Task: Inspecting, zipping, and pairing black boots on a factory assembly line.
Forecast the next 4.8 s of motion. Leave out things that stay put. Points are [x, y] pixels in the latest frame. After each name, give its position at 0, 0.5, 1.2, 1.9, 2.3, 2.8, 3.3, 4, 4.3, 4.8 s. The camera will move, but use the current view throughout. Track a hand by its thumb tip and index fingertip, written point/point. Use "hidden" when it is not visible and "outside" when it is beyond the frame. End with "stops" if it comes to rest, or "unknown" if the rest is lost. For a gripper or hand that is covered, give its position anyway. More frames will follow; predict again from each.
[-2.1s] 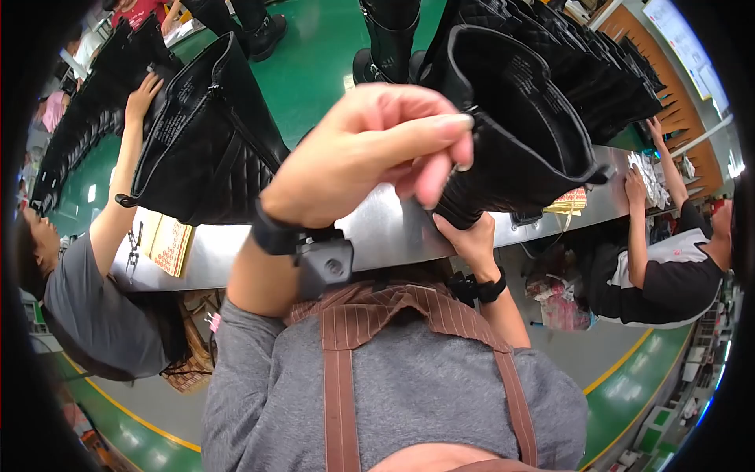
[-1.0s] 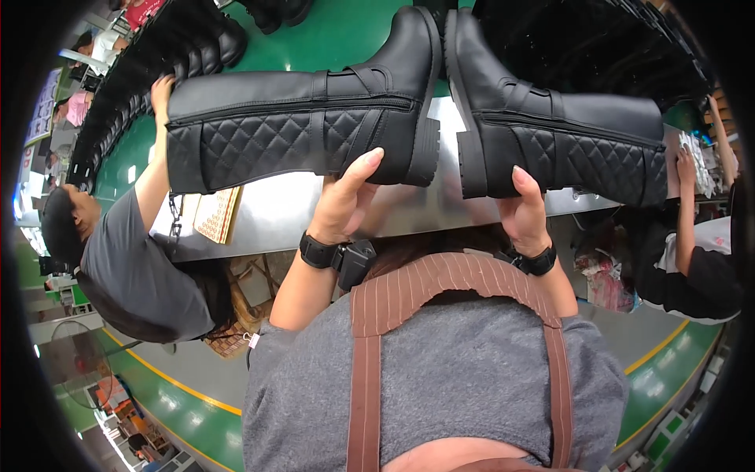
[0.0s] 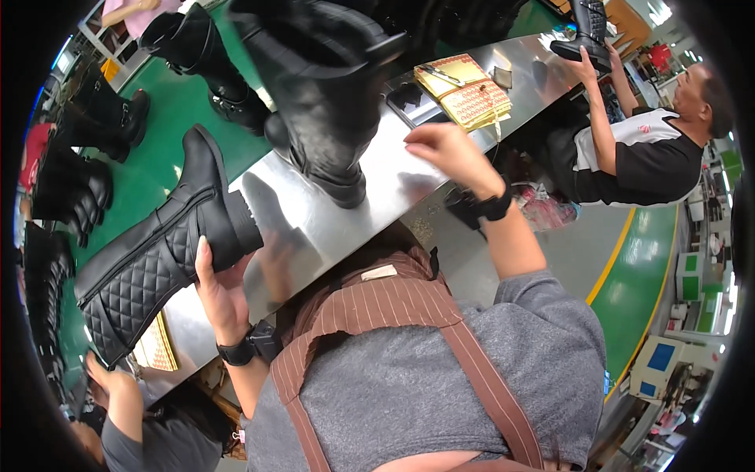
black quilted tall boot: [165, 254] [165, 256] [163, 254] [163, 257] [165, 257] [153, 283] [159, 276] [195, 190] [168, 221] [184, 197]
black quilted tall boot: [324, 106] [324, 106] [324, 106] [324, 106] [324, 106] [324, 106] [324, 106] [244, 151] [207, 191] [234, 181]
left hand: [198, 243]/[216, 222] [197, 249]/[212, 232] [196, 253]/[210, 236] [192, 253]/[210, 234] [179, 258]/[195, 231] [178, 266]/[193, 239] [191, 268]/[197, 242] [258, 267]/[229, 248] [249, 275]/[226, 255] [264, 273]/[237, 250]
right hand: [406, 152]/[411, 142] [484, 71]/[485, 67] [485, 71]/[488, 72] [493, 52]/[492, 52] [477, 162]/[472, 155] [260, 266]/[244, 270] [327, 278]/[316, 267] [276, 256]/[270, 192] [276, 274]/[254, 205] [293, 269]/[279, 203]

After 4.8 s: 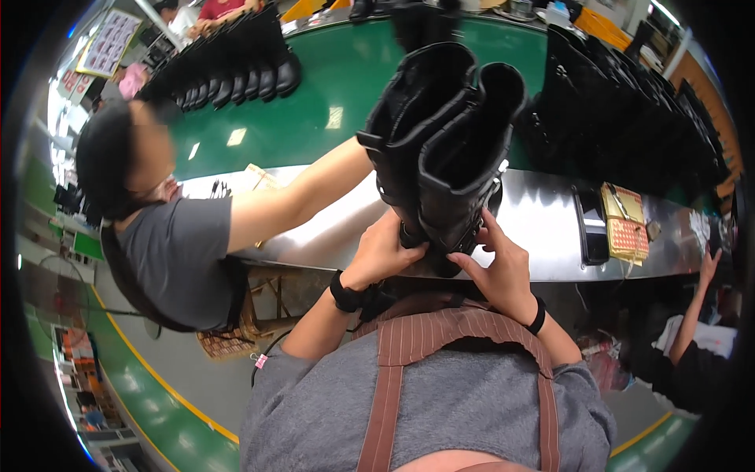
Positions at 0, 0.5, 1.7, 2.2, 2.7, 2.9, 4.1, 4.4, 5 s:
black quilted tall boot: [403, 142] [391, 117] [460, 119] [450, 123] [383, 102] [356, 121] [371, 5] [357, 21] [357, 21]
black quilted tall boot: [466, 165] [444, 153] [491, 183] [490, 180] [439, 154] [407, 123] [386, 20] [381, 28] [381, 28]
black quilted tall boot: [554, 106] [554, 106] [554, 106] [554, 106] [554, 106] [554, 106] [554, 106] [554, 106] [536, 91]
left hand: [422, 245]/[415, 212] [461, 230]/[402, 165] [456, 222]/[420, 160] [457, 222]/[438, 176] [424, 187]/[409, 163] [375, 73]/[370, 89] [388, 22]/[368, 21] [498, 69]/[498, 58] [418, 212]/[418, 207]
right hand: [453, 259]/[486, 207] [455, 253]/[477, 203] [488, 63]/[499, 54] [584, 6]/[592, 40] [558, 214]/[557, 210] [523, 244]/[522, 240] [515, 251]/[516, 246] [518, 238]/[520, 228] [551, 60]/[570, 55]

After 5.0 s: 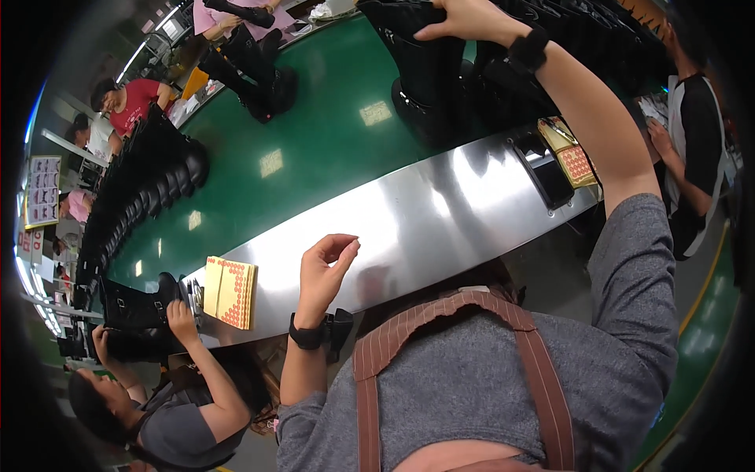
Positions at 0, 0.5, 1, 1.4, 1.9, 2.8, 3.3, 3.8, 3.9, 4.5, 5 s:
black quilted tall boot: [419, 71] [322, 171] [289, 207] [289, 214] [288, 213] [290, 212] [285, 204] [291, 203] [291, 212] [287, 199] [302, 195]
black quilted tall boot: [451, 68] [413, 157] [479, 152] [482, 137] stops
left hand: [357, 245]/[357, 239] [360, 200]/[342, 191] [314, 236]/[312, 225] [361, 247]/[339, 232] [360, 245]/[347, 238] [367, 252]/[352, 242] [365, 252]/[324, 234] [260, 214]/[230, 179] [262, 222]/[248, 172] [351, 245]/[314, 226] [371, 246]/[339, 232]
right hand: [418, 33]/[437, 15] [406, 138]/[381, 74] [517, 147]/[497, 112] [409, 201]/[406, 185] [364, 152]/[371, 167] [352, 223]/[363, 239] [327, 213]/[345, 229] [327, 219]/[341, 232] [327, 222]/[338, 234] [332, 217]/[347, 233] [356, 153]/[344, 177]

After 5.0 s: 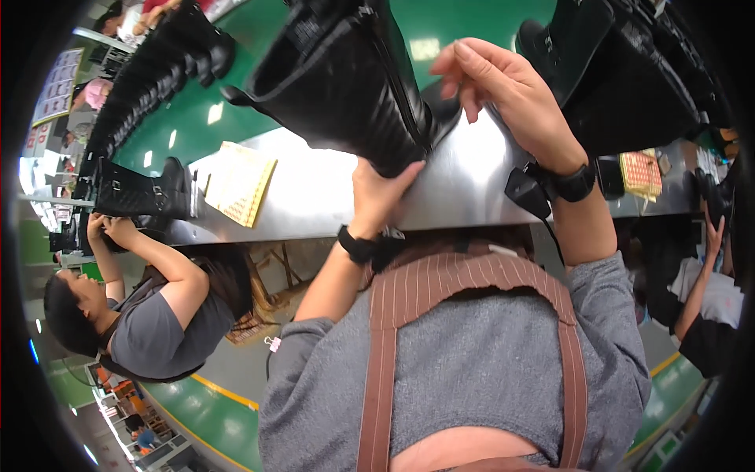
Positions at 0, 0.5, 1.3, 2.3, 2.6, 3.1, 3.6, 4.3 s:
black quilted tall boot: [354, 92] [348, 101] [353, 96] [358, 99] [300, 100] [313, 71] [333, 61] [311, 95]
left hand: [418, 166]/[386, 141] [414, 183]/[392, 154] [418, 179]/[394, 148] [425, 182]/[391, 150] [397, 160]/[365, 134] [394, 153]/[366, 124] [424, 151]/[395, 115] [432, 171]/[405, 136]
right hand: [464, 50]/[435, 74] [429, 154]/[436, 147] [430, 152]/[432, 142] [436, 146]/[443, 137] [452, 164]/[453, 155] [608, 200]/[605, 185] [649, 143]/[651, 140] [459, 150]/[473, 147]

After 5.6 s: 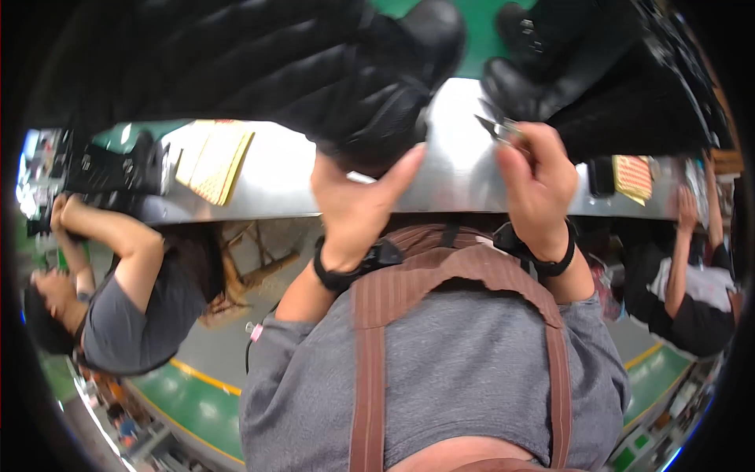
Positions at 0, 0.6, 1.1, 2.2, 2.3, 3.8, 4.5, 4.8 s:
black quilted tall boot: [283, 71] [306, 51] [308, 64] [300, 62] [311, 62] [302, 49] [287, 79] [333, 68]
black quilted tall boot: [613, 106] [613, 106] [613, 106] [613, 106] [613, 106] [572, 81] [563, 99] [569, 106]
small metal thread snips: [498, 127] hidden hidden hidden hidden [634, 148] stops
left hand: [411, 151]/[382, 117] [422, 139]/[396, 109] [431, 168]/[395, 124] [383, 145]/[351, 122] [380, 144]/[348, 121] [518, 118]/[532, 117] [369, 120]/[362, 98] [383, 109]/[396, 91]
right hand: [506, 150]/[520, 148] [638, 148]/[645, 144] [426, 126]/[454, 103] [513, 164]/[526, 165] [535, 168]/[549, 172] [505, 162]/[510, 132] [495, 142]/[491, 118] [519, 131]/[487, 116]

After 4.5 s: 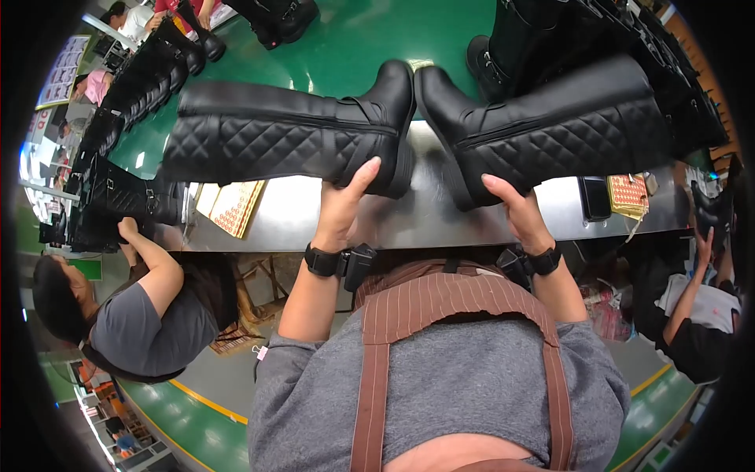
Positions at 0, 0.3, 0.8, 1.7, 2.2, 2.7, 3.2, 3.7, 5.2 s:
black quilted tall boot: [301, 136] [334, 133] [279, 154] [442, 209] [303, 92] [317, 106] [368, 123] [370, 139] [340, 127]
black quilted tall boot: [543, 132] [546, 138] [558, 145] [566, 199] [418, 64] [406, 80] [439, 106] [495, 162] [468, 104]
left hand: [373, 165]/[367, 144] [383, 156]/[395, 138] [402, 173]/[395, 145] [355, 142]/[394, 133] [306, 158]/[334, 136] [312, 163]/[338, 142] [351, 164]/[383, 149] [342, 148]/[383, 133] [350, 166]/[329, 146]
right hand: [487, 178]/[483, 155] [506, 167]/[478, 155] [452, 185]/[446, 164] [489, 116]/[447, 107] [471, 117]/[439, 112] [460, 115]/[432, 116] [471, 125]/[440, 125] [479, 181]/[502, 146] [432, 213]/[477, 132]

